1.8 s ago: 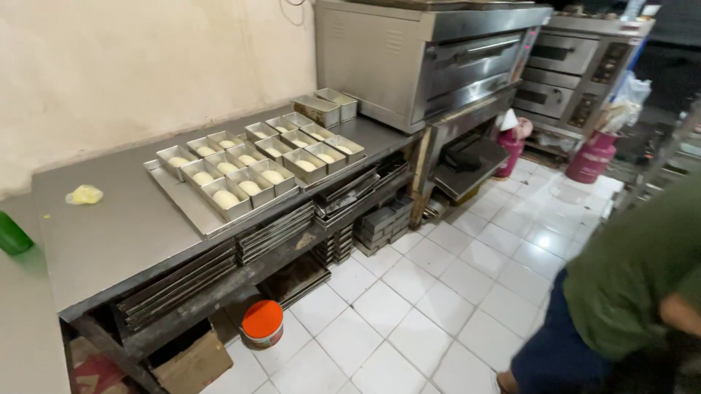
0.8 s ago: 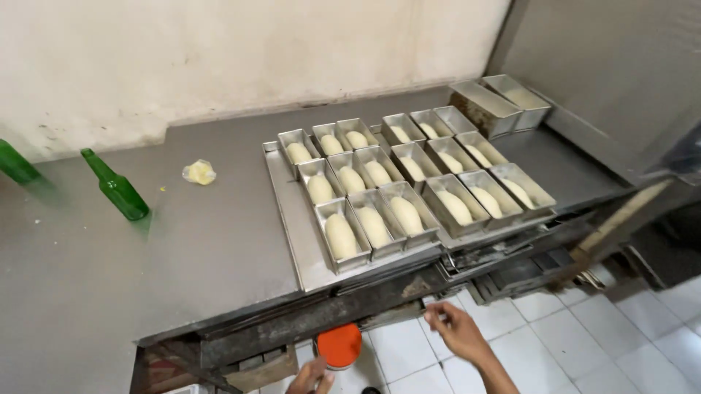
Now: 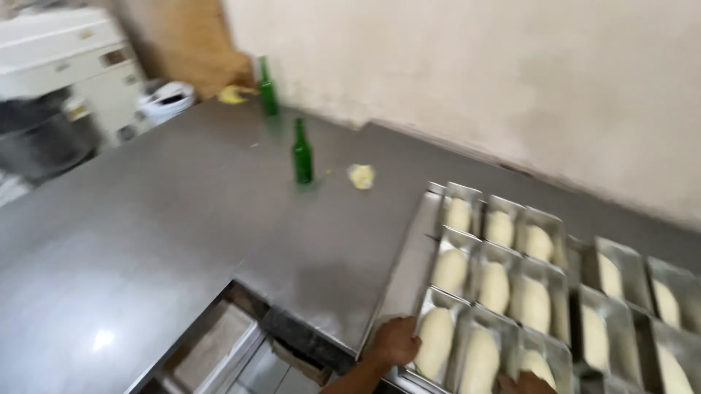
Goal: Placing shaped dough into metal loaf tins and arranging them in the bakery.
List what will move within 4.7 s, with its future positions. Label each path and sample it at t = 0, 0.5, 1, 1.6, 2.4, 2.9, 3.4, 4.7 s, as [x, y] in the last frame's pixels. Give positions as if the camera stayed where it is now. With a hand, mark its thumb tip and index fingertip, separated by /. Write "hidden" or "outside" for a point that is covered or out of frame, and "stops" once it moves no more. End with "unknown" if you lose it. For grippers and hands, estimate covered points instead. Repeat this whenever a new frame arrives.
metal loaf tin with dough: [435, 340] [396, 304] outside outside outside outside outside outside
metal loaf tin with dough: [483, 356] [363, 357] [218, 360] outside outside stops
metal loaf tin with dough: [543, 367] [411, 347] [261, 326] [68, 358] [58, 358] stops
left hand: [416, 338]/[412, 332] [392, 335]/[385, 329] outside outside outside outside outside outside

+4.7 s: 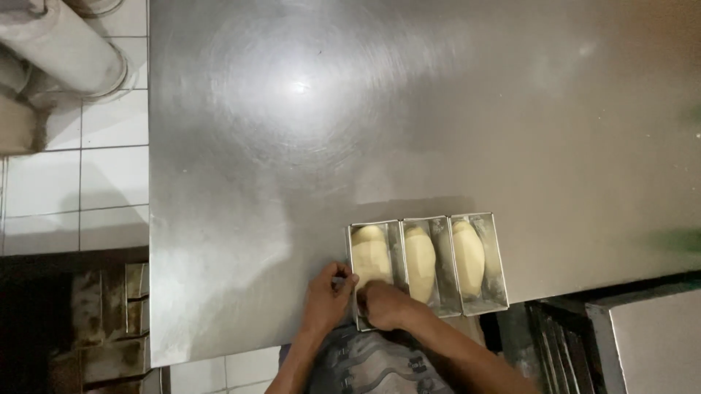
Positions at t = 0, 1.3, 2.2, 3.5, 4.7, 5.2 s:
right hand: [377, 313]/[373, 317] [361, 297]/[373, 296] [363, 254]/[373, 257] [359, 251]/[362, 256] [369, 299]/[381, 303] [359, 290]/[361, 297]

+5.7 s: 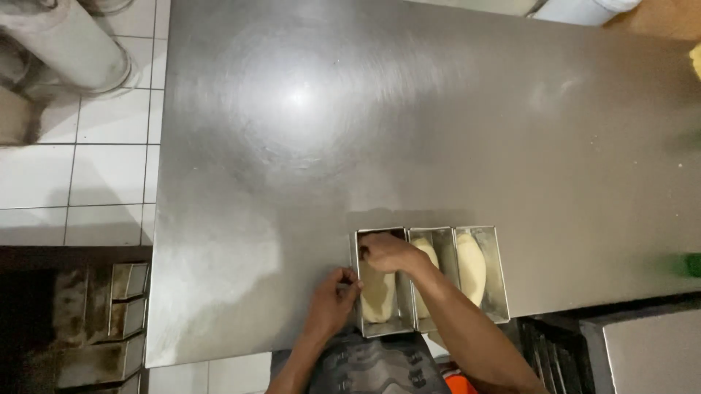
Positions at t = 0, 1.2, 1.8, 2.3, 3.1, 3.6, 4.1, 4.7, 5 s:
left hand: [359, 283]/[355, 285] [358, 281]/[354, 284] [362, 281]/[359, 285] [360, 281]/[356, 284] [412, 300]/[412, 271] [413, 299]/[419, 263] [419, 307]/[417, 264] stops
right hand: [368, 253]/[361, 256] [370, 262]/[377, 265] [383, 321]/[385, 320] [366, 261]/[374, 267] [433, 271]/[435, 280] [437, 302]/[436, 305] [427, 256]/[430, 261] [422, 313]/[424, 308] [411, 270]/[416, 276]

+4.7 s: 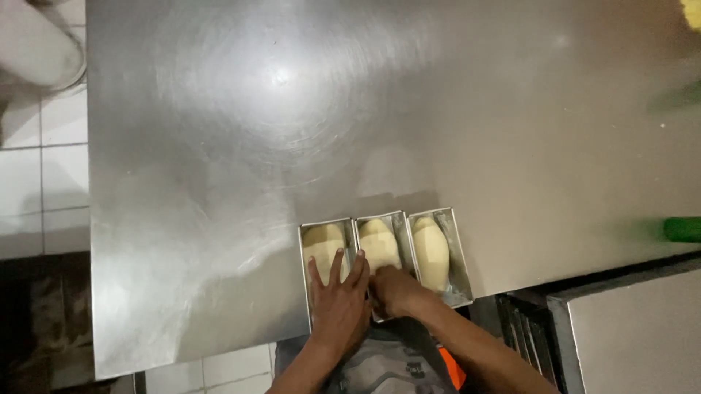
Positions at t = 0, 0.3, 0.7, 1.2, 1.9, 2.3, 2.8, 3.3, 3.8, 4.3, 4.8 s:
right hand: [378, 303]/[381, 298] [364, 261]/[372, 266] [368, 252]/[372, 260] [378, 297]/[381, 295] [374, 257]/[375, 263] [388, 271]/[395, 275] [388, 295]/[400, 287] [379, 301]/[391, 301] [369, 246]/[367, 252] [379, 286]/[394, 287] [377, 261]/[379, 271]

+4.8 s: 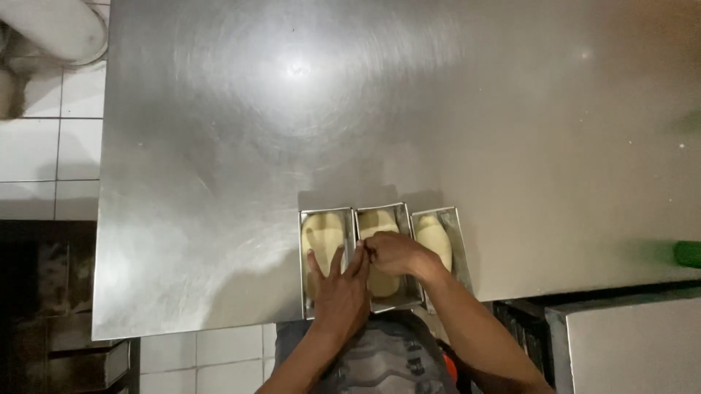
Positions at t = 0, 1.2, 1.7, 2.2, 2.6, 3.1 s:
right hand: [376, 254]/[377, 265] [379, 289]/[387, 291] [369, 237]/[370, 244] [376, 294]/[392, 298] [372, 241]/[382, 243] [392, 281]/[398, 284]

